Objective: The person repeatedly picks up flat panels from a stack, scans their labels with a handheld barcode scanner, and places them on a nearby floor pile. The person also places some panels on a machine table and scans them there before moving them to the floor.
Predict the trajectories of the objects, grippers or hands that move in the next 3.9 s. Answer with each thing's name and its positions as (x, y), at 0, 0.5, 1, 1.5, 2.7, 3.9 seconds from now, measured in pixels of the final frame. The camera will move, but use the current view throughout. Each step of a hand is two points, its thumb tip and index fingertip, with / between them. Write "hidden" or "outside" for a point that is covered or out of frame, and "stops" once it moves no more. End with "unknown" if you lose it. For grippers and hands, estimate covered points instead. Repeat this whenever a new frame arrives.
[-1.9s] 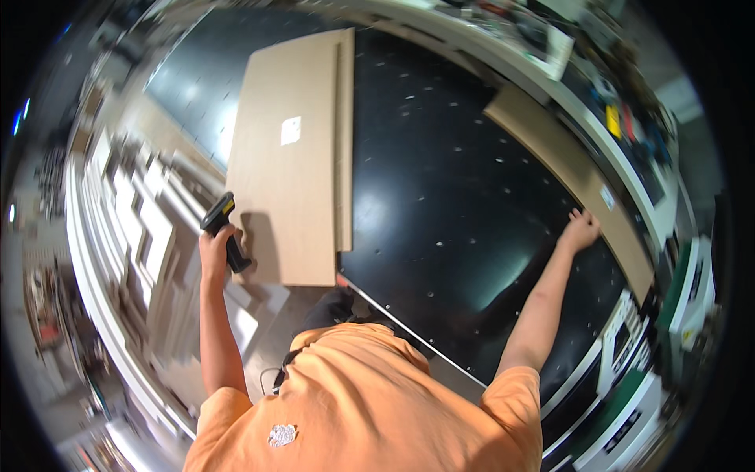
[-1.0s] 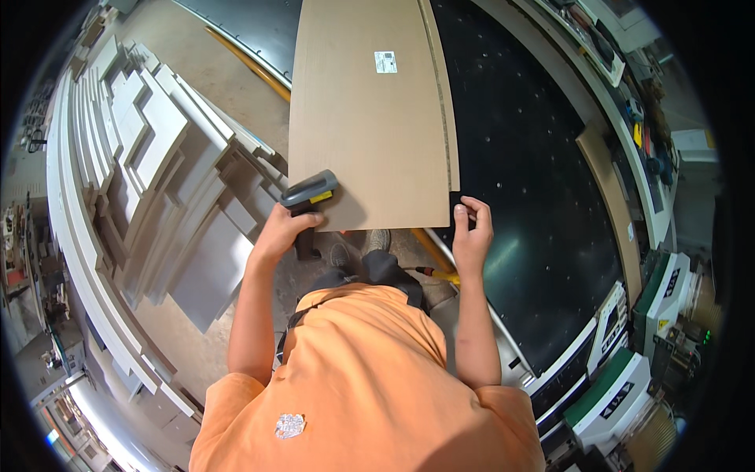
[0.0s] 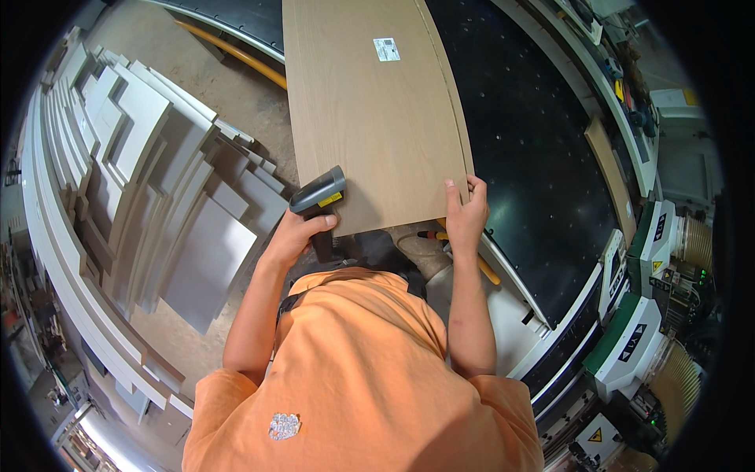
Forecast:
black handheld barcode scanner: (320, 203) (276, 163) (302, 215) (337, 325) outside outside
small wood-grain panel with label: (377, 109) (383, 103) (384, 145) (377, 209) outside (183, 425)
pair of wide wood-grain panels: (454, 104) (456, 97) (313, 142) (320, 170) outside outside
left hand: (334, 218)/(332, 201) (288, 164)/(290, 163) (312, 223)/(316, 208) (336, 364)/(329, 334) outside outside
right hand: (450, 181)/(465, 178) (453, 179)/(466, 177) (455, 242)/(470, 238) (446, 199)/(427, 200) (158, 466)/(157, 451) (158, 427)/(165, 425)

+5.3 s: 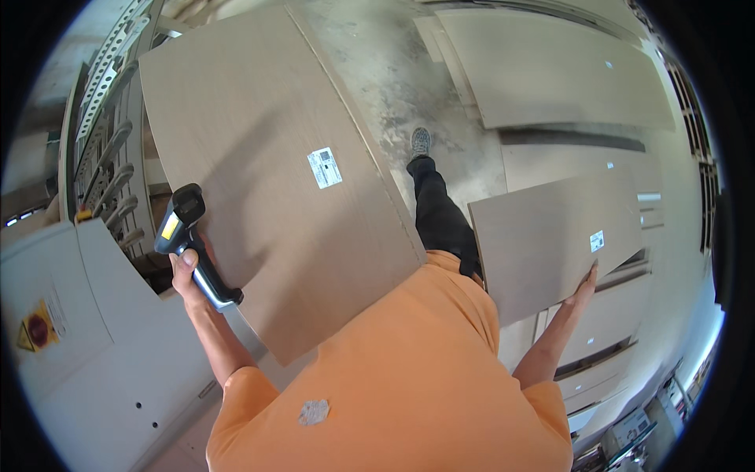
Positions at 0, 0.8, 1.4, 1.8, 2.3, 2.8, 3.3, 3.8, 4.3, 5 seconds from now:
black handheld barcode scanner: (189, 238) outside outside outside hidden hidden hidden hidden hidden (672, 363)
small wood-grain panel with label: (554, 240) outside hidden outside hidden hidden hidden hidden hidden hidden
pair of wide wood-grain panels: (277, 189) outside hidden hidden hidden hidden hidden hidden (662, 420) (611, 442)
left hand: (189, 253)/(195, 235) outside outside outside unknown
right hand: (597, 266)/(589, 254) outside unknown

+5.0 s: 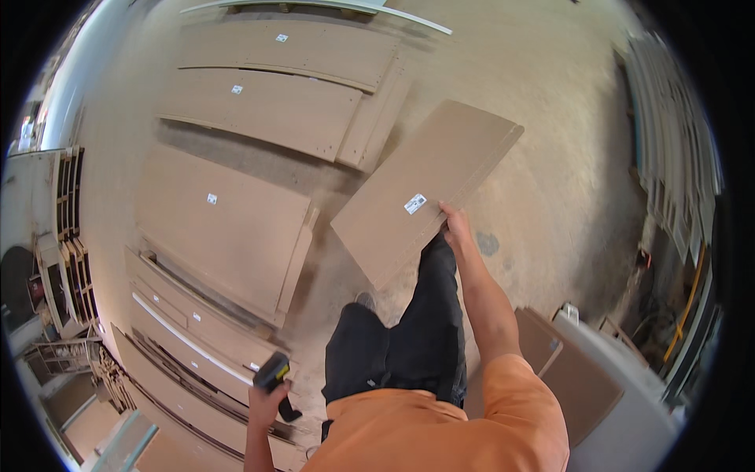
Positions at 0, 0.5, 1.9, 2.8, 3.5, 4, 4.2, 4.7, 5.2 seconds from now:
black handheld barcode scanner: (275, 380) (360, 368) (611, 214) (697, 270) (717, 256) hidden hidden hidden hidden
pair of wide wood-grain panels: (422, 189) (404, 92) stops
left hand: (286, 386)/(282, 379) (392, 349)/(387, 357) (613, 239)/(606, 211) (696, 275)/(695, 273) (716, 266)/(715, 261) unknown
right hand: (441, 200)/(439, 203) (425, 138)/(426, 139) (560, 258)/(556, 266) (686, 288)/(683, 290) unknown

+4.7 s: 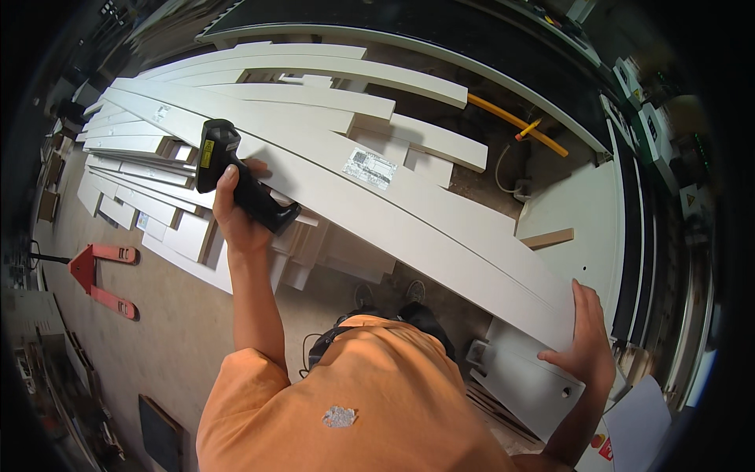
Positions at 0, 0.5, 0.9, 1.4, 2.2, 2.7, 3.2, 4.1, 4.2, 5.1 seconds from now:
black handheld barcode scanner: (234, 172) (275, 245) (325, 365) outside outside outside outside outside outside (400, 471)
bunch of long white strips: (348, 189) (252, 184) (222, 265) (227, 424) outside outside outside stops
left hand: (228, 167)/(245, 157) (286, 256)/(295, 235) (357, 380)/(348, 363) outside/(333, 468) outside outside outside outside outside outside/(411, 471)
right hand: (548, 359)/(577, 282) (522, 339)/(550, 294) (510, 316)/(525, 278) (478, 306)/(474, 292) (369, 460)/(322, 467) outside outside outside outside (454, 431)/(463, 428)

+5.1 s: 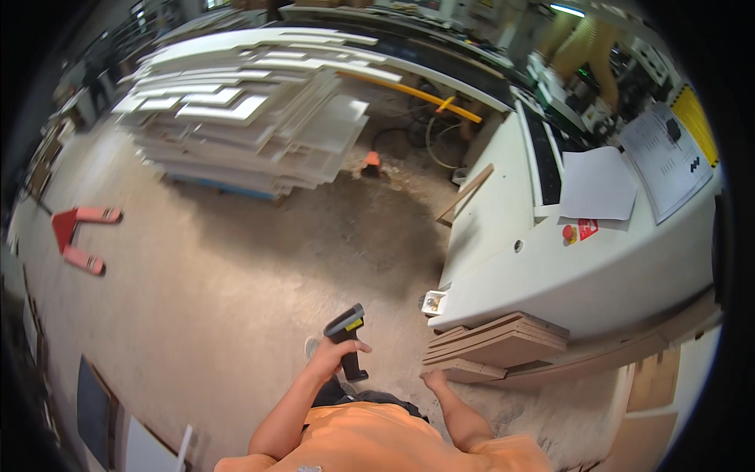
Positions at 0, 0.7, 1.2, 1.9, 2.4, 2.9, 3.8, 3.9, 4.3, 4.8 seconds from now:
black handheld barcode scanner: (347, 334) (420, 171) (429, 79) (411, 52) (421, 59) (422, 71) (427, 84) (418, 100) (403, 297) (500, 422)
long narrow wood-grain board: hidden (454, 55) (454, 55) (454, 55) (448, 54) (422, 66) (382, 81) (379, 113) (390, 310) (472, 421)
left hand: (356, 345)/(360, 340) (424, 180)/(428, 178) (443, 83)/(438, 79) (422, 51)/(411, 60) (429, 60)/(424, 63) (430, 69)/(428, 76) (439, 87)/(429, 84) (430, 99)/(420, 100) (402, 283)/(401, 285) (496, 426)/(490, 421)
right hand: (417, 377)/(427, 377) (421, 301)/(422, 307) (441, 135)/(444, 136) (443, 59)/(446, 55) (434, 58)/(439, 54) (441, 73)/(440, 65) (423, 89)/(409, 84) (415, 102)/(403, 101) (350, 200)/(347, 196) (379, 391)/(369, 387)

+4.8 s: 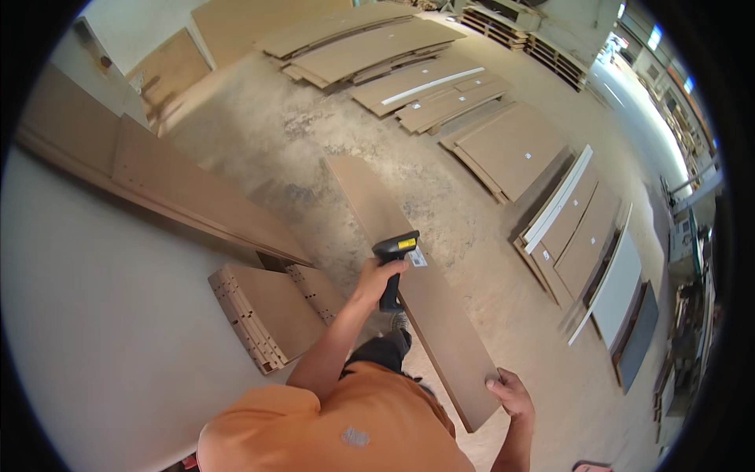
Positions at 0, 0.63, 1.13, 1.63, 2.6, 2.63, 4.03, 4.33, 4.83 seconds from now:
black handheld barcode scanner: (395, 260) (354, 122) (233, 122) (260, 69) (217, 74) (218, 74) (314, 167) (347, 233) (385, 379)
long narrow wood-grain board: (419, 283) (374, 133) (284, 94) (281, 61) (307, 33) (307, 33) hidden hidden hidden
left hand: (405, 262)/(403, 270) (361, 119)/(362, 127) (235, 116)/(238, 124) (261, 66)/(263, 72) (221, 72)/(219, 77) (222, 72)/(220, 76) (305, 153)/(315, 158) (334, 214)/(347, 221) (368, 369)/(370, 368)
right hand: (487, 382)/(484, 380) (461, 173)/(458, 180) (323, 87)/(324, 98) (296, 62)/(298, 67) (268, 74)/(275, 75) (267, 81)/(274, 82) (303, 235)/(299, 233) (308, 275)/(301, 267) (345, 356)/(341, 349)

